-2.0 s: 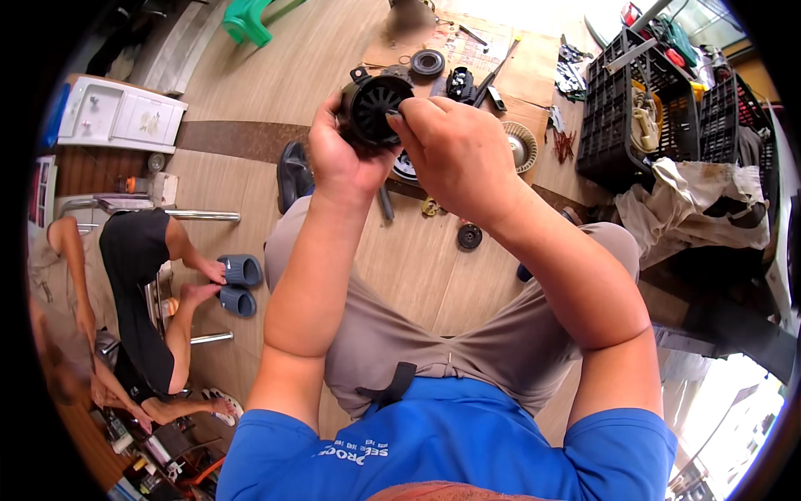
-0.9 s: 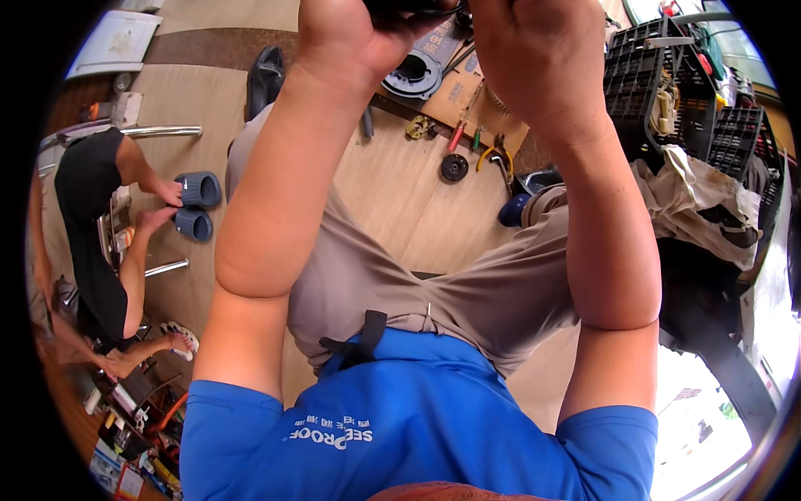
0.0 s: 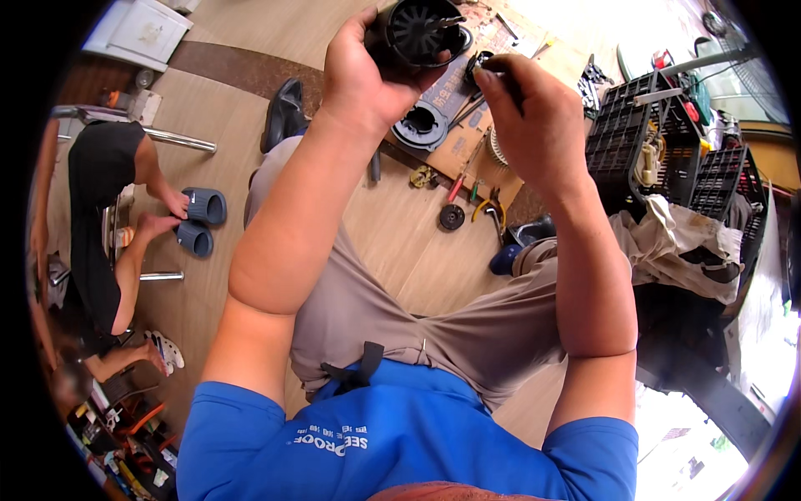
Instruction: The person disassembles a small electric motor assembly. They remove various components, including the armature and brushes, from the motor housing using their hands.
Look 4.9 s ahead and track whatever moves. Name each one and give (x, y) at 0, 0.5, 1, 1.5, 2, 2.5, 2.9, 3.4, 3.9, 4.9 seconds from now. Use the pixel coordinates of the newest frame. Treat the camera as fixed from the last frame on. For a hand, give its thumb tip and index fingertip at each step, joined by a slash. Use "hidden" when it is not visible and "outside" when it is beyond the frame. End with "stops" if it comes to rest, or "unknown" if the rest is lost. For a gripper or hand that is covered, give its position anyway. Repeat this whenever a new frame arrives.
black cylindrical motor with shaft: (417, 33) (441, 1) outside (374, 91) hidden hidden hidden (258, 63) (239, 27) (302, 59)
left hand: (376, 13)/(423, 1) (376, 17)/(433, 10) (403, 22)/(454, 12) outside (215, 13)/outside (217, 21)/outside (228, 23)/outside (246, 22)/outside (260, 20)/outside (255, 8)/outside
right hand: (482, 76)/(493, 75) (472, 84)/(488, 61) (468, 97)/(498, 53) (489, 106)/(508, 53) (513, 129)/(513, 99) (506, 148)/(509, 117) (506, 150)/(508, 121) (502, 156)/(505, 131) (488, 160)/(493, 133) (488, 148)/(489, 120)

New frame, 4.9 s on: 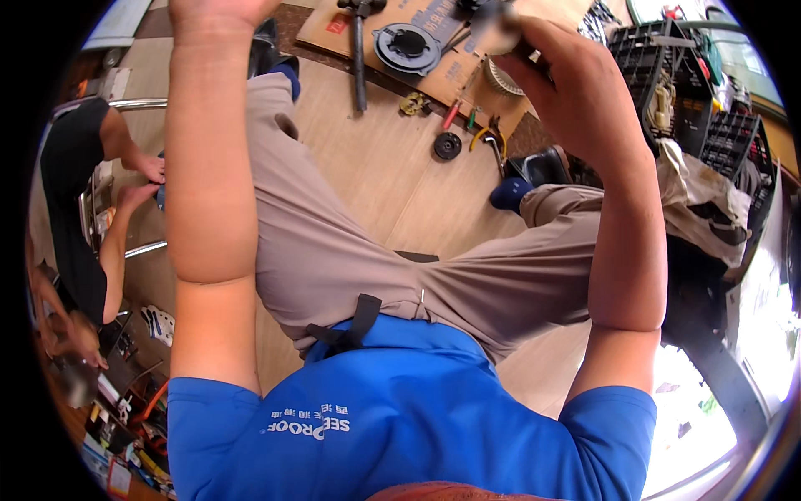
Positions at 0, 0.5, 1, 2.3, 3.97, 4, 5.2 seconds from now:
black cylindrical motor with shaft: outside outside outside (390, 148) stops
yellow brush holder plate with black connector: (414, 104) (414, 104) (414, 104) (414, 104) (464, 68) (466, 61) (472, 66)
left hand: outside outside outside (385, 127)/(385, 137) (453, 53)/(465, 52) (456, 44)/(471, 44) (464, 43)/(488, 30)
right hand: (503, 57)/(503, 27) (541, 72)/(551, 53) (556, 83)/(564, 63) (571, 68)/(580, 75) (578, 85)/(580, 87) (580, 83)/(579, 84) (514, 92)/(508, 59)

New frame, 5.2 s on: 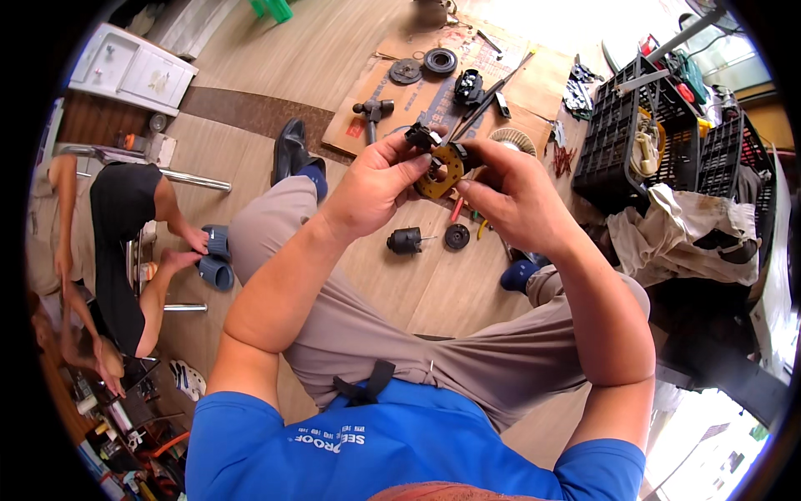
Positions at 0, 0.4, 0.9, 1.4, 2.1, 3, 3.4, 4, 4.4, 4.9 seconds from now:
yellow brush holder plate with black connector: (438, 168) (434, 169) (378, 130) (347, 130) (352, 127) (380, 128) (411, 137) (427, 148) (428, 150) (419, 144)
left hand: (424, 153)/(442, 137) (422, 163)/(435, 141) (377, 135)/(395, 108) (347, 137)/(361, 99) (361, 119)/(390, 95) (381, 119)/(407, 107) (409, 133)/(431, 126) (415, 142)/(434, 144) (417, 147)/(437, 145) (410, 146)/(431, 144)
right hand: (464, 186)/(459, 158) (459, 190)/(449, 163) (502, 155)/(503, 144) (486, 236)/(486, 236) (484, 248)/(483, 245) (446, 118)/(444, 115) (442, 156)/(435, 139) (439, 155)/(435, 141) (436, 160)/(434, 146) (431, 167)/(425, 150)

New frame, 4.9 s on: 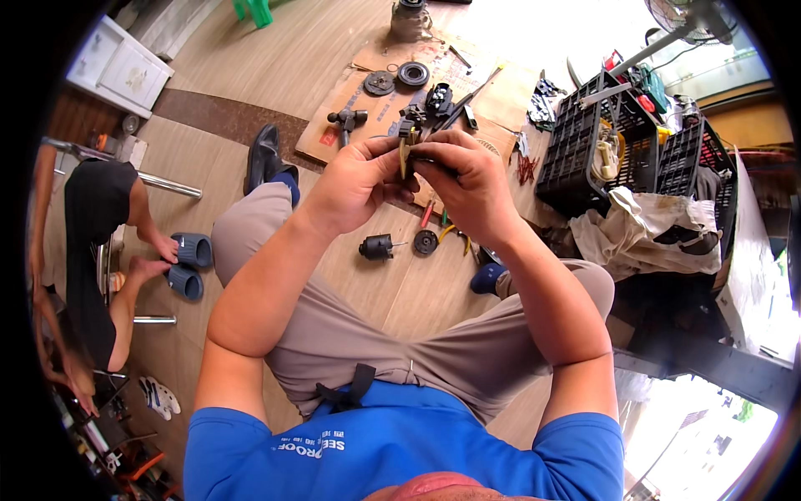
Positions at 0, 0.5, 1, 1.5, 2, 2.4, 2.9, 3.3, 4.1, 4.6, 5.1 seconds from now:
yellow brush holder plate with black connector: (407, 148) (399, 151) (397, 157) (394, 154) (397, 158) (400, 156) (401, 157) (395, 160) (390, 164) stops
left hand: (401, 149)/(419, 148) (397, 152)/(413, 151) (395, 157)/(415, 139) (392, 154)/(413, 145) (395, 155)/(410, 156) (395, 153)/(412, 155) (392, 152)/(410, 161) (390, 153)/(408, 162) (381, 156)/(402, 155) (383, 152)/(407, 161) (377, 161)/(404, 159)
right hand: (420, 168)/(415, 153) (427, 171)/(420, 145) (423, 172)/(425, 146) (426, 172)/(421, 154) (428, 165)/(421, 149) (427, 166)/(424, 153) (421, 174)/(414, 158) (420, 177)/(410, 159) (419, 176)/(407, 158) (423, 179)/(407, 165) (422, 180)/(405, 167)

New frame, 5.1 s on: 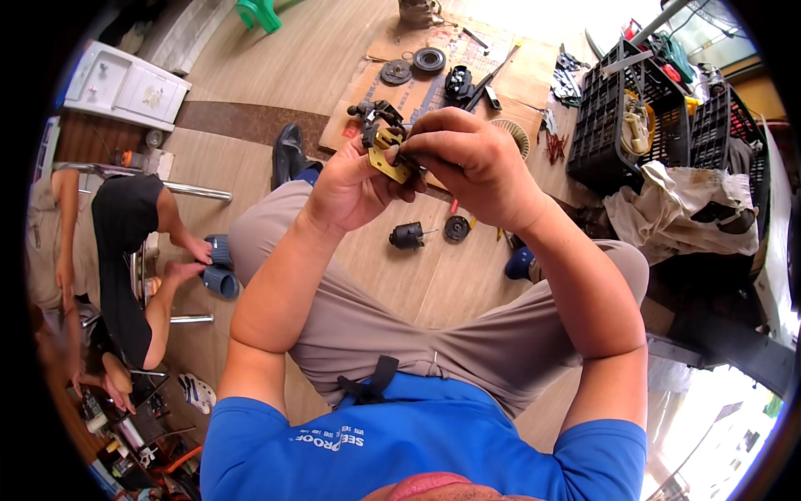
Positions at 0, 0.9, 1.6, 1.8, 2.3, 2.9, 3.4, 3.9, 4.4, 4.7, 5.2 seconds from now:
yellow brush holder plate with black connector: (389, 153) (383, 149) (378, 148) (384, 148) (398, 170) (403, 175) (406, 177) (407, 177) (407, 176) (406, 172) (406, 168)
left hand: (378, 147)/(407, 142) (377, 144)/(408, 117) (369, 143)/(400, 112) (378, 148)/(405, 114) (400, 168)/(416, 133) (405, 179)/(416, 131) (408, 177)/(420, 134) (413, 183)/(413, 137) (407, 179)/(412, 136) (404, 165)/(417, 131) (413, 173)/(414, 130)
right hand: (427, 162)/(405, 150) (434, 143)/(421, 126) (452, 449)/(417, 374) (438, 384)/(417, 330) (424, 175)/(421, 166) (420, 175)/(418, 168) (425, 167)/(421, 170) (424, 167)/(422, 171) (427, 171)/(430, 165) (430, 167)/(431, 157) (428, 168)/(430, 155)

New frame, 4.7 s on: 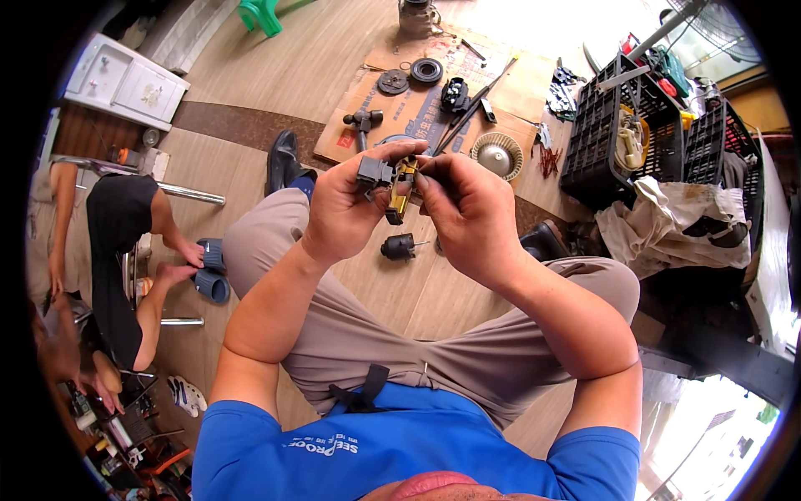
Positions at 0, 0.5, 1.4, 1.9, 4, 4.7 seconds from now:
yellow brush holder plate with black connector: (400, 188) (401, 184) (377, 170) (391, 180) hidden (291, 102)
left hand: (400, 182)/(413, 147) (408, 190)/(411, 146) (385, 158)/(388, 133) (401, 173)/(403, 146) (292, 77)/(311, 54) (302, 92)/(312, 63)
right hand: (424, 184)/(426, 174) (423, 185)/(425, 171) (432, 168)/(436, 166) (434, 182)/(440, 172) (514, 232)/(517, 233) (508, 210)/(510, 210)

